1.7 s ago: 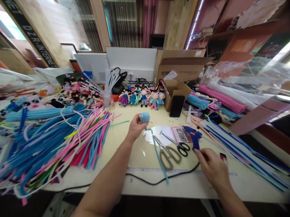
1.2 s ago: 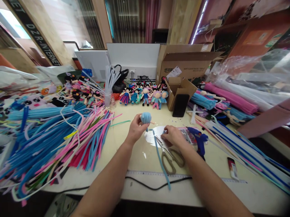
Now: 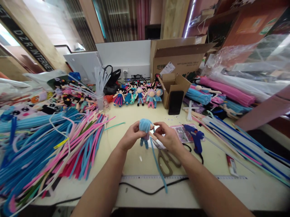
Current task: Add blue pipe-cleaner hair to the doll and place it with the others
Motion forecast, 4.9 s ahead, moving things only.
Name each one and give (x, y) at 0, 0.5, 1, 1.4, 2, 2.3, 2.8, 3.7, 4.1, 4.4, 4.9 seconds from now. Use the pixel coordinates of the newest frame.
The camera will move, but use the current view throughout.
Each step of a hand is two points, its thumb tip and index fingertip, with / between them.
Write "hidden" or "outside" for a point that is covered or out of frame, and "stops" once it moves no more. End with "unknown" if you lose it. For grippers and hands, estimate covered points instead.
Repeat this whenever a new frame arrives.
blue-haired pipe-cleaner doll: (145, 131) (145, 130) (144, 131) (146, 132) (146, 132) (149, 130) (153, 131) stops
short blue pipe-cleaner piece: (154, 127) hidden hidden hidden hidden (160, 126) (157, 127) hidden hidden hidden hidden
left hand: (147, 134)/(148, 126) (147, 133)/(149, 126) (144, 132)/(148, 126) (147, 135)/(150, 128) (148, 136)/(150, 128) (152, 137)/(151, 128) (158, 139)/(155, 132) (157, 138)/(154, 131) stops
right hand: (156, 133)/(153, 126) (155, 134)/(155, 127) (155, 134)/(152, 124) (153, 134)/(153, 129) (153, 134)/(154, 131) (159, 129)/(161, 126) (155, 133)/(157, 127) stops

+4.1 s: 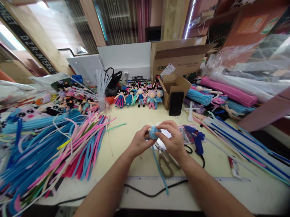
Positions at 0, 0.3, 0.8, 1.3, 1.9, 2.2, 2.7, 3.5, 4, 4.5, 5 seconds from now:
blue-haired pipe-cleaner doll: (153, 133) (153, 133) (153, 132) (152, 131) (153, 131) (153, 132) (152, 132) (152, 130) (146, 131) (136, 126) (140, 126)
short blue pipe-cleaner piece: hidden hidden hidden hidden hidden hidden hidden hidden hidden (148, 132) (153, 133)
left hand: (157, 139)/(155, 132) (156, 138)/(155, 132) (156, 137)/(154, 132) (156, 137)/(153, 132) (156, 136)/(153, 132) (155, 137)/(153, 132) (155, 137)/(153, 132) (155, 135)/(152, 130) (152, 131)/(149, 126) (141, 124)/(139, 121) (149, 130)/(145, 126)
right hand: (157, 132)/(156, 129) (156, 132)/(156, 128) (158, 131)/(157, 128) (158, 131)/(158, 127) (162, 129)/(161, 127) (157, 132)/(155, 128) (157, 132)/(156, 129) (160, 130)/(159, 127) (163, 124)/(162, 125) (165, 126)/(160, 124) (151, 140)/(147, 137)

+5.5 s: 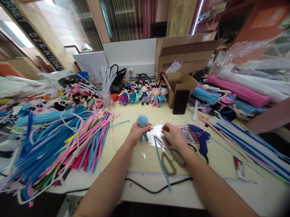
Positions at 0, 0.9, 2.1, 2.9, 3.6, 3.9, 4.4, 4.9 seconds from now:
blue-haired pipe-cleaner doll: (143, 125) (149, 128) (153, 135) (154, 134) (153, 134) (153, 134) (153, 133) (152, 132)
blue hot glue gun: (202, 135) (203, 137) (180, 126) (182, 127) (182, 126) (182, 126) (183, 126) (190, 123)
left hand: (152, 126)/(150, 125) (159, 130)/(157, 127) (158, 143)/(156, 131) (158, 143)/(157, 131) (158, 143)/(157, 131) (158, 143)/(156, 131) (158, 143)/(156, 131) (158, 138)/(155, 129)
right hand: (163, 130)/(161, 131) (199, 141)/(204, 137) (177, 129)/(176, 137) (177, 129)/(179, 138) (178, 128)/(181, 137) (177, 128)/(182, 137) (178, 128)/(182, 137) (184, 126)/(183, 128)

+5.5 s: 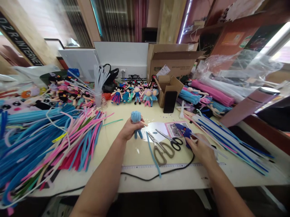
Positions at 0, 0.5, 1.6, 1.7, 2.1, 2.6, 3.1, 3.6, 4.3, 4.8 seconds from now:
blue-haired pipe-cleaner doll: (137, 122) (132, 121) (139, 122) (141, 123) (141, 123) (140, 123) (143, 125) (142, 124) (149, 128) (150, 127)
short blue pipe-cleaner piece: (156, 130) (156, 130) (152, 126) (152, 126) (149, 125) hidden hidden hidden hidden hidden
left hand: (144, 125)/(142, 119) (140, 120)/(139, 119) (147, 125)/(145, 123) (150, 126)/(148, 124) (151, 125)/(147, 125) (150, 125)/(147, 126) (153, 127)/(149, 126) (152, 127)/(149, 126) (159, 133)/(156, 130) (159, 133)/(156, 130)
right hand: (186, 138)/(189, 139) (159, 131)/(156, 132) (154, 129)/(152, 124) (154, 128)/(151, 124) (152, 129)/(148, 125) (153, 128)/(149, 123) (150, 129)/(148, 126) (151, 129)/(150, 127) (155, 125)/(155, 121) (154, 126)/(154, 120)

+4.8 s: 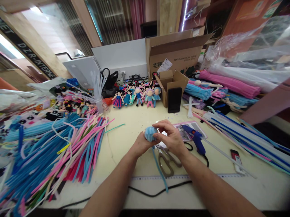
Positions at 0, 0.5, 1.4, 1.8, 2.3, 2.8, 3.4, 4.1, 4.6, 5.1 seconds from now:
blue-haired pipe-cleaner doll: (150, 134) (150, 134) (151, 134) (150, 132) (150, 133) (150, 134) (150, 134) (140, 130) (147, 136) (149, 136)
blue hot glue gun: (195, 136) (195, 136) (195, 136) (195, 136) (195, 136) (195, 136) (195, 136) (195, 136) (194, 136) (189, 123)
left hand: (161, 140)/(158, 135) (161, 140)/(158, 136) (161, 139)/(159, 135) (160, 139)/(158, 136) (161, 142)/(159, 138) (160, 141)/(159, 138) (159, 140)/(159, 138) (149, 136)/(148, 129) (152, 131)/(152, 131) (154, 134)/(155, 131)
right hand: (154, 133)/(153, 126) (155, 134)/(153, 129) (157, 130)/(154, 129) (159, 128)/(154, 126) (158, 127)/(153, 127) (160, 127)/(154, 127) (163, 125)/(163, 124) (174, 148)/(174, 150) (191, 139)/(196, 135) (186, 122)/(184, 124)

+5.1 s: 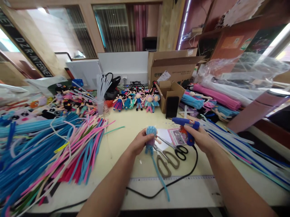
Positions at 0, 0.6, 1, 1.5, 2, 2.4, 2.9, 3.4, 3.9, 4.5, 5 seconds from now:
blue-haired pipe-cleaner doll: (150, 137) (151, 138) (151, 139) (152, 137) (151, 136) (152, 136) (151, 136) (151, 136) (150, 136) (141, 128) (134, 129)
blue hot glue gun: (187, 126) (178, 128) (177, 128) (178, 128) (177, 129) (177, 129) (177, 128) (177, 128) (180, 127) (189, 139) (189, 140)
left hand: (156, 135)/(156, 133) (153, 133)/(154, 128) (154, 134)/(154, 129) (155, 136)/(153, 128) (156, 137)/(153, 128) (155, 137)/(153, 128) (155, 137)/(153, 128) (155, 137)/(153, 128) (153, 135)/(151, 126) (143, 127)/(142, 122) (136, 123)/(136, 121)
right hand: (184, 126)/(181, 128) (175, 126)/(171, 131) (174, 127)/(171, 133) (176, 126)/(173, 133) (174, 127)/(172, 134) (174, 127)/(172, 134) (174, 128)/(174, 136) (174, 127)/(173, 134) (176, 126)/(177, 133) (189, 145)/(192, 146) (150, 134)/(147, 135)

